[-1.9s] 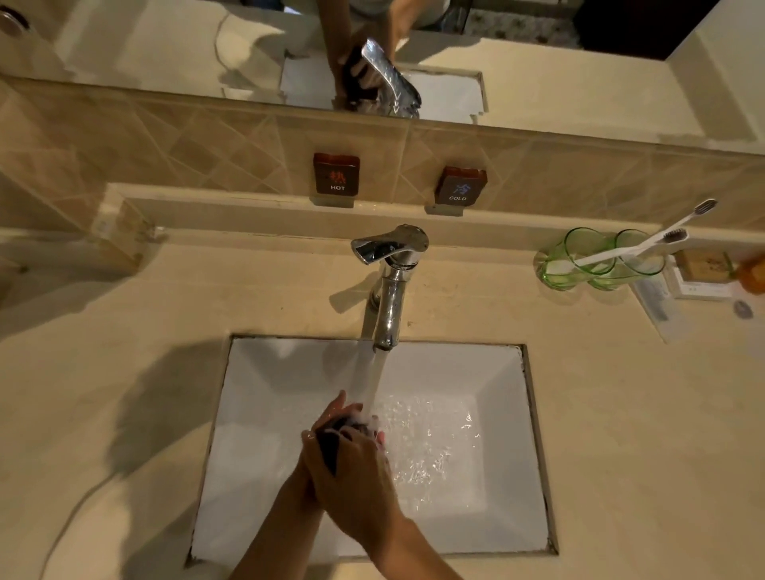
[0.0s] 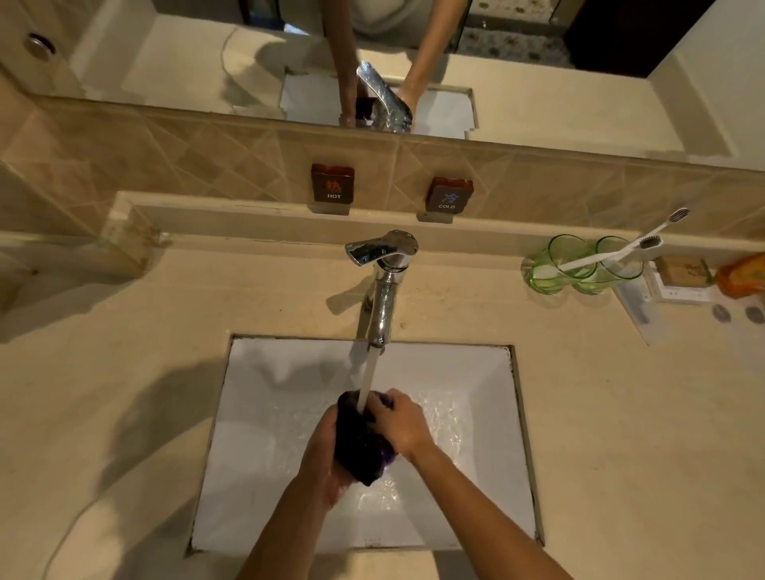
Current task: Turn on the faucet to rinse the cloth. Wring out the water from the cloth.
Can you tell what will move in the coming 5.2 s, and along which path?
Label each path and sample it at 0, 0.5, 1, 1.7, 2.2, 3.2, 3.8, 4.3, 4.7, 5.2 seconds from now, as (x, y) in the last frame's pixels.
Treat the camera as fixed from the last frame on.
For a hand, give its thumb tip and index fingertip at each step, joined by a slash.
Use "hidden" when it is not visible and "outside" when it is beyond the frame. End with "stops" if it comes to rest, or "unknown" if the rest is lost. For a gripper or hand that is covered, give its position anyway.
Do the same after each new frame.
purple cloth: (361, 438) (372, 441) (365, 431) (359, 437) (347, 461) outside outside outside outside outside
right hand: (368, 393)/(375, 413) (406, 323)/(394, 263) (362, 340)/(339, 269) (389, 440)/(374, 450) (396, 424)/(399, 431) (397, 529)/(416, 488) (524, 499)/(515, 507) (518, 484)/outside (540, 493)/(525, 540) (515, 509)/outside

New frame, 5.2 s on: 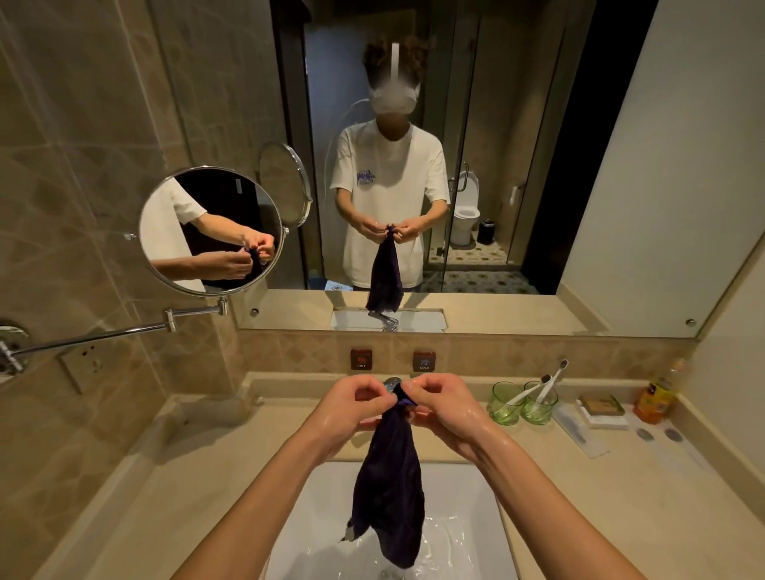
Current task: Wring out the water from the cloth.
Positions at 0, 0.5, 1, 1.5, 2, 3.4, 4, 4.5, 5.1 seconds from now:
purple cloth: (391, 481) (394, 469) (398, 472) (390, 468) (404, 475) (399, 418) (407, 410) (407, 402) (403, 393)
left hand: (395, 394)/(393, 403) (402, 402)/(397, 397) (414, 394)/(400, 391) (403, 385)/(396, 388) (397, 391)/(399, 382) (286, 337)/(297, 330) (340, 361)/(328, 362) (319, 329)/(336, 330) (343, 318)/(372, 316)
right hand: (399, 385)/(399, 398) (407, 402)/(391, 392) (417, 414)/(397, 388) (400, 388)/(399, 378) (387, 421)/(395, 384) (514, 342)/(500, 343) (488, 354)/(505, 352) (485, 338)/(511, 351) (485, 329)/(465, 317)

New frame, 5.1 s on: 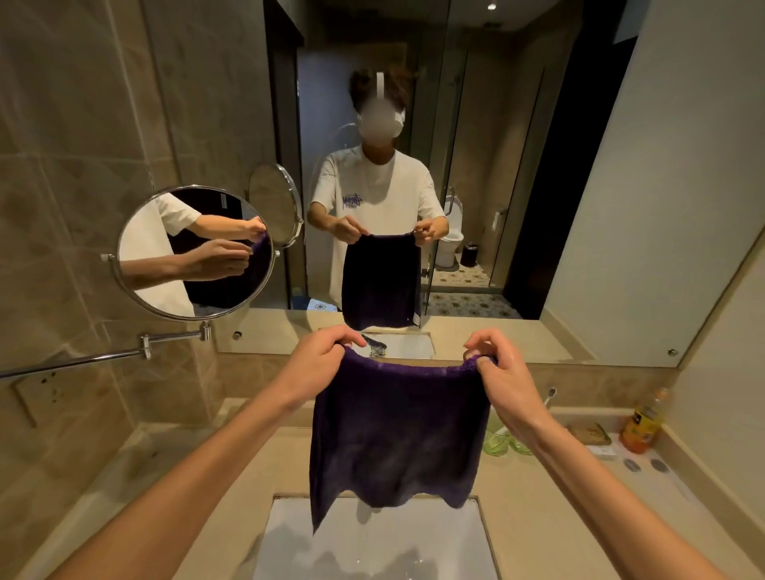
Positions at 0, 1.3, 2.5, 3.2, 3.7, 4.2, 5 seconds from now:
purple cloth: (398, 431) (385, 440) (381, 444) (352, 501) (372, 468) (370, 449) (354, 445)
left hand: (336, 348)/(366, 346) (394, 292)/(409, 307) (367, 505)/(366, 524) (385, 492)/(387, 500) (359, 505)/(381, 491) (400, 470)/(395, 432) (375, 450)/(387, 461)
right hand: (483, 362)/(463, 350) (367, 338)/(403, 327) (414, 328)/(418, 344) (393, 496)/(374, 481) (388, 496)/(369, 460) (362, 409)/(362, 420) (393, 460)/(347, 401)

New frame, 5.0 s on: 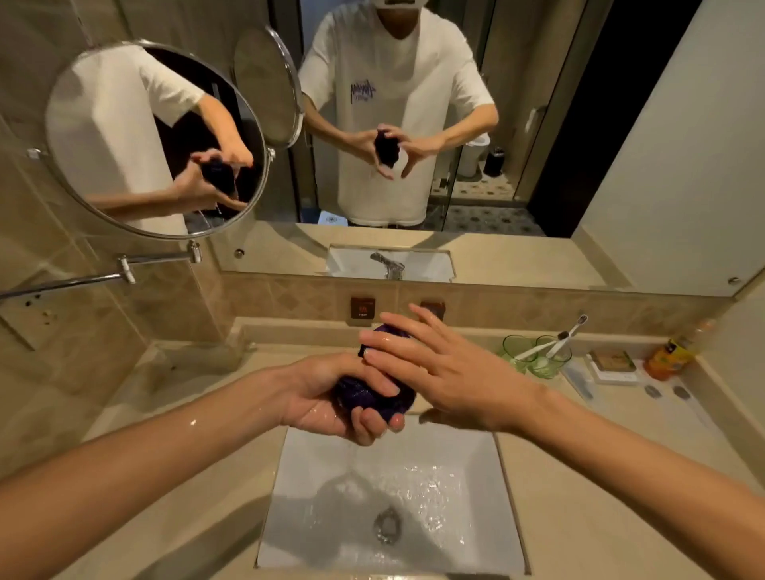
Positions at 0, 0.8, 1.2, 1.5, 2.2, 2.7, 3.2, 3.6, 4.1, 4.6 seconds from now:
purple cloth: (373, 390) (374, 445) (383, 454) (382, 414) hidden hidden (383, 403) (387, 429) (390, 405) (386, 382)
left hand: (398, 404)/(411, 408) (378, 466)/(375, 452) (382, 476)/(373, 438) (391, 444)/(383, 430) unknown
right hand: (416, 401)/(364, 343) (392, 433)/(390, 422) (405, 468)/(396, 457) (401, 428)/(376, 389) unknown

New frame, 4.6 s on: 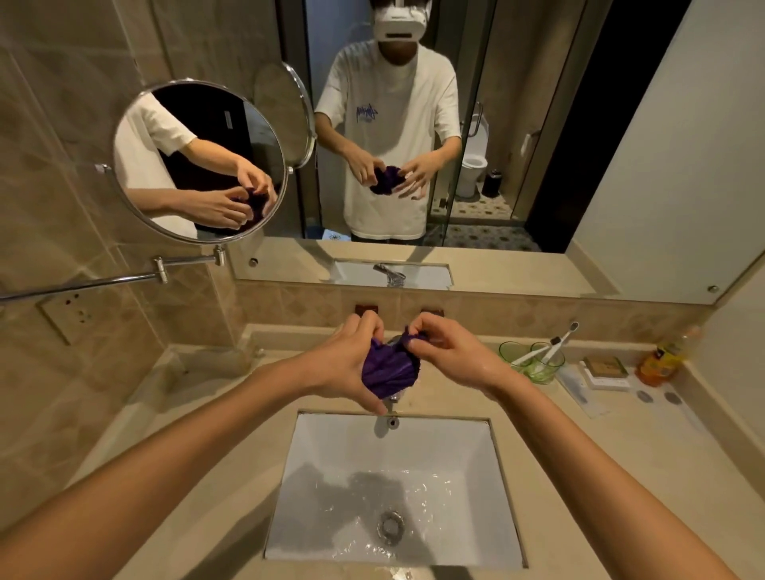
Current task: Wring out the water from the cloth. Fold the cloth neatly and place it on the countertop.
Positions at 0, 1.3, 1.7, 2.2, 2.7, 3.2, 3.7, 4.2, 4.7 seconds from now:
purple cloth: (390, 367) (365, 328) (410, 358) (454, 349) (571, 395) (664, 428) (643, 389) (622, 435) (607, 515)
left hand: (388, 411)/(379, 344) (333, 294)/(331, 266) (305, 301)/(299, 299) (324, 270)/(326, 272) (453, 291)/(455, 303) (548, 332)/(542, 339) (567, 317)/(563, 321) (585, 459)/(559, 470) outside
right hand: (408, 341)/(409, 344) (466, 256)/(472, 257) (538, 250)/(534, 254) (653, 287)/(631, 306) outside outside outside (758, 474)/(761, 473) outside

